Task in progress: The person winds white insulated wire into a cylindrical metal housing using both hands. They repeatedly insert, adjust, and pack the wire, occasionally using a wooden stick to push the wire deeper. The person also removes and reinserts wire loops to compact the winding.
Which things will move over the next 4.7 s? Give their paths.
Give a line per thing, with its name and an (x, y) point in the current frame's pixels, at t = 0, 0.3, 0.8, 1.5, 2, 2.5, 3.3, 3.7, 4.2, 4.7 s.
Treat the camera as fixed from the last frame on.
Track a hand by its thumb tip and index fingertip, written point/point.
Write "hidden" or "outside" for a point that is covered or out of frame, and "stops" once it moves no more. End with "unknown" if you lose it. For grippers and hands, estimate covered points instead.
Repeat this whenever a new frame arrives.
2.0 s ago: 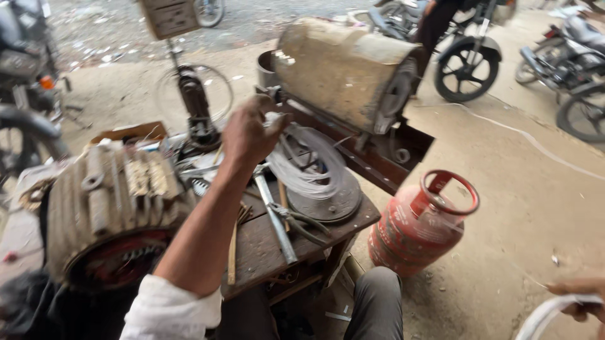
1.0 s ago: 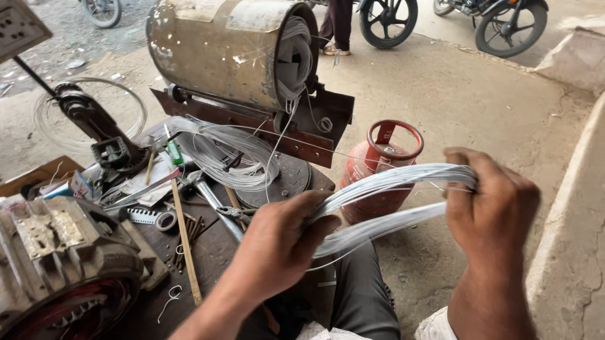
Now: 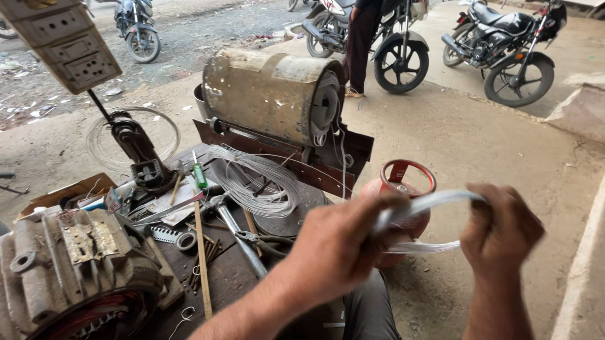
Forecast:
white insulated wire coil: (425, 222) (395, 212) (384, 206) (356, 235) (331, 228) (340, 240) (370, 220) (354, 203) (342, 183) (338, 187)
left hand: (397, 231)/(396, 203) (371, 156)/(382, 150) (324, 142)/(342, 139) (305, 159)/(330, 159) (312, 167)/(324, 149) (289, 168)/(311, 194) (264, 145)/(297, 170) (259, 149)/(292, 170) (236, 154)/(274, 175) (255, 158)/(285, 169)
right hand: (470, 191)/(470, 187) (404, 177)/(412, 145) (400, 137)/(387, 126) (412, 156)/(386, 152) (359, 191)/(358, 150) (346, 149)/(338, 133) (328, 176)/(323, 155) (402, 168)/(379, 152) (405, 251)/(389, 239) (397, 225)/(400, 196)

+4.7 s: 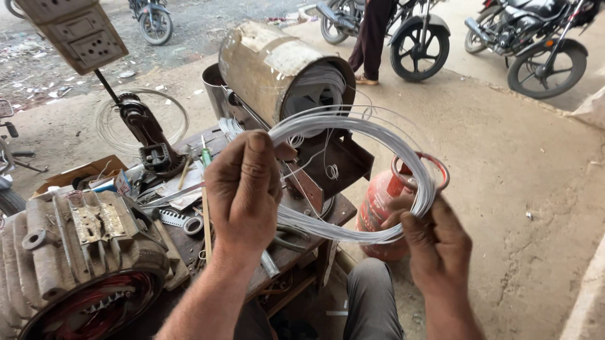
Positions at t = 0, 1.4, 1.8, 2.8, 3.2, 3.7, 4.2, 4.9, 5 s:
white insulated wire coil: (345, 178) (365, 195) (376, 185) (370, 158) (355, 180) (357, 187) (358, 185) (353, 184) (350, 185)
left hand: (258, 145)/(289, 157) (335, 146)/(344, 191) (371, 203)/(371, 177) (370, 219)/(379, 112) (358, 246)/(380, 131) (381, 251)/(403, 152) (379, 224)/(393, 153) (367, 183)/(367, 140) (361, 190)/(364, 141)
right hand: (405, 219)/(410, 189) (382, 145)/(382, 122) (394, 111)/(390, 105) (359, 244)/(424, 134) (364, 278)/(399, 150) (356, 284)/(397, 164) (361, 256)/(414, 164) (359, 245)/(423, 184) (357, 250)/(419, 183)

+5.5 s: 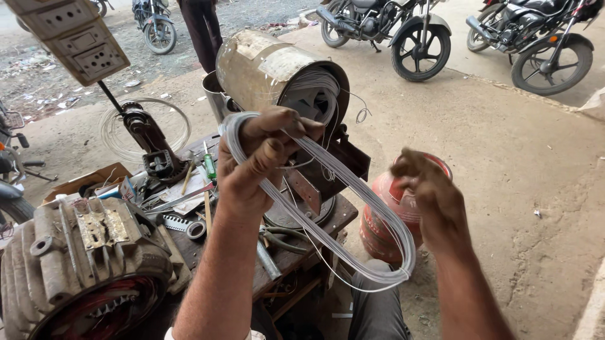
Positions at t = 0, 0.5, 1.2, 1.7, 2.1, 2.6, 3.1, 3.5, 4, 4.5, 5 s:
white insulated wire coil: (320, 200) (286, 236) (300, 226) (286, 229) (309, 235) (363, 220) (387, 218) (379, 214) (351, 186) (329, 169) (336, 179)
left hand: (276, 150)/(290, 123) (242, 180)/(264, 161) (245, 159)/(268, 138) (215, 155)/(261, 141) (241, 152)/(302, 146) (261, 127)/(230, 104) (262, 83)/(267, 46) (295, 73)/(297, 68) (256, 158)/(276, 138) (274, 154)/(277, 133) (271, 153)/(277, 125)
right hand: (406, 186)/(403, 149) (366, 178)/(365, 173) (343, 144)/(345, 136) (339, 176)/(344, 178) (308, 209)/(316, 188) (361, 176)/(363, 169) (378, 167)/(376, 161) (367, 157)/(363, 151) (326, 125)/(320, 126) (303, 129)/(304, 126) (330, 137)/(316, 125)

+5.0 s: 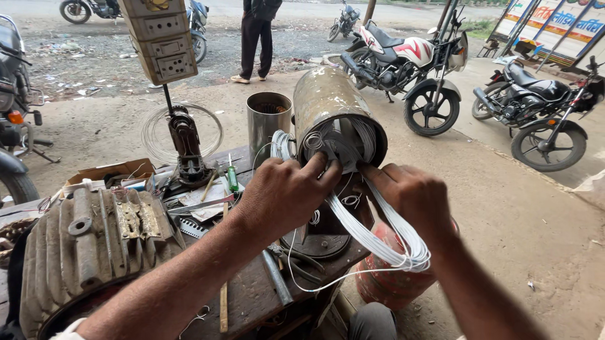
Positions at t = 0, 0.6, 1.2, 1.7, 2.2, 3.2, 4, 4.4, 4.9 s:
white insulated wire coil: (376, 219) (343, 217) (335, 219) (329, 206) (326, 201) (327, 191) (327, 190) (321, 180) (322, 195)
left hand: (321, 183)/(333, 159) (299, 192)/(314, 178) (302, 180)/(319, 155) (306, 178)/(318, 150) (294, 206)/(350, 138) (303, 174)/(325, 140) (296, 173)/(330, 135) (295, 167)/(331, 130) (294, 172)/(310, 144)
right hand: (374, 178)/(363, 165) (372, 170)/(378, 176) (354, 180)/(365, 168) (350, 181)/(364, 180) (342, 184)/(358, 165) (348, 180)/(361, 181) (359, 180)/(362, 180) (350, 168)/(355, 170) (352, 176)/(356, 182)

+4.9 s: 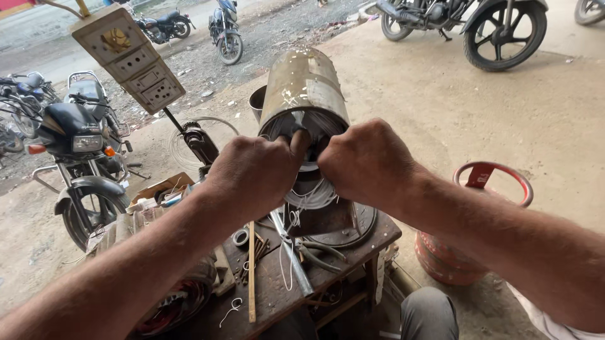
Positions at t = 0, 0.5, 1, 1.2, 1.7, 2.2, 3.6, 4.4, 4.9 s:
white insulated wire coil: (310, 191) (306, 179) (315, 167) (317, 162) (339, 163) (354, 186) (355, 169) (355, 176) (344, 172)
left hand: (277, 172)/(289, 140) (280, 171)/(304, 127) (288, 156)/(300, 128) (298, 175)/(298, 151) (312, 174)/(309, 145) (312, 197)/(312, 168) (311, 179)/(310, 161) (309, 207)/(306, 169) (307, 185)/(299, 168)
right hand: (339, 165)/(346, 170) (335, 170)/(343, 172) (339, 155)/(345, 157) (352, 171)/(353, 148) (370, 156)/(354, 139) (378, 175)/(349, 145) (373, 169)/(368, 136) (365, 162)/(361, 143) (374, 154)/(370, 145)

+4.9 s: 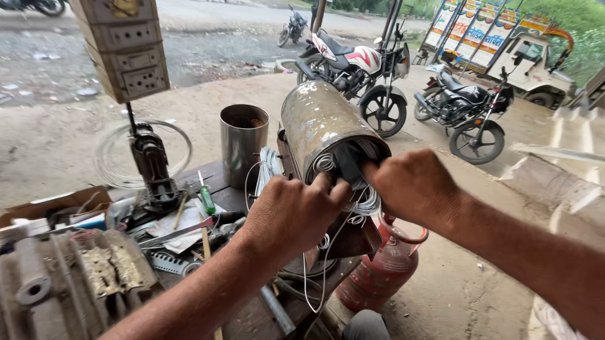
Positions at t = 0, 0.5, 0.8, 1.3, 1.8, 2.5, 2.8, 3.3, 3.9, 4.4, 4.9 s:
white insulated wire coil: (364, 200) (362, 203) (346, 203) (326, 208) (320, 214) (306, 205) (311, 201) (321, 200) (331, 192) (347, 186) (370, 182)
cylindrical metal motor housing: (333, 135) (333, 135) (333, 135) (333, 135) (333, 135) (333, 135) (333, 135) (333, 135) (333, 135) (333, 135) (342, 124)
left hand: (333, 210)/(328, 192) (331, 202)/(332, 183) (315, 205)/(319, 191) (294, 209)/(304, 178) (294, 209)/(301, 178) (276, 199)/(269, 197) (278, 199)/(292, 185) (293, 199)/(303, 169) (294, 210)/(320, 183) (351, 127)/(346, 109) (417, 120)/(406, 119)
right hand: (382, 187)/(381, 180) (379, 184)/(376, 181) (367, 186)/(366, 183) (349, 204)/(340, 189) (335, 212)/(335, 202) (325, 207)/(326, 191) (329, 211)/(329, 185) (335, 206)/(334, 186) (349, 197)/(343, 178) (374, 201)/(361, 177) (397, 204)/(373, 180)

